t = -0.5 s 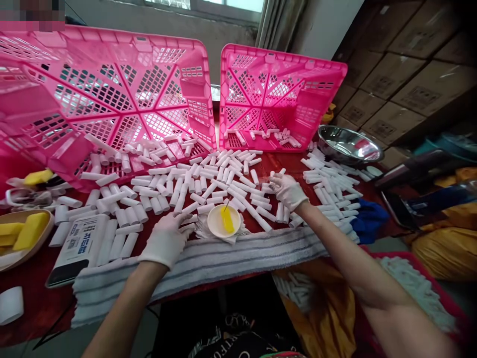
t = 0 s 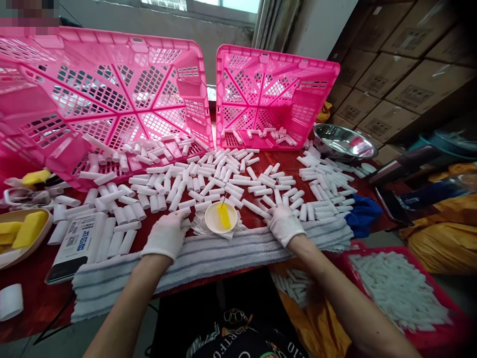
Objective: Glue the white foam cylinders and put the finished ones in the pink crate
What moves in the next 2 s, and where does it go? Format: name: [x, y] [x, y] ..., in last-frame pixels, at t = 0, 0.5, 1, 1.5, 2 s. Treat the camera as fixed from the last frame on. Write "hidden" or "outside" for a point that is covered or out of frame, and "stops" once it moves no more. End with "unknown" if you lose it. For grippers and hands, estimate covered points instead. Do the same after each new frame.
white foam cylinder: [249, 215] [239, 213] [228, 211] [229, 217] [233, 220]
white foam cylinder: [184, 211] [191, 215] [190, 223] stops

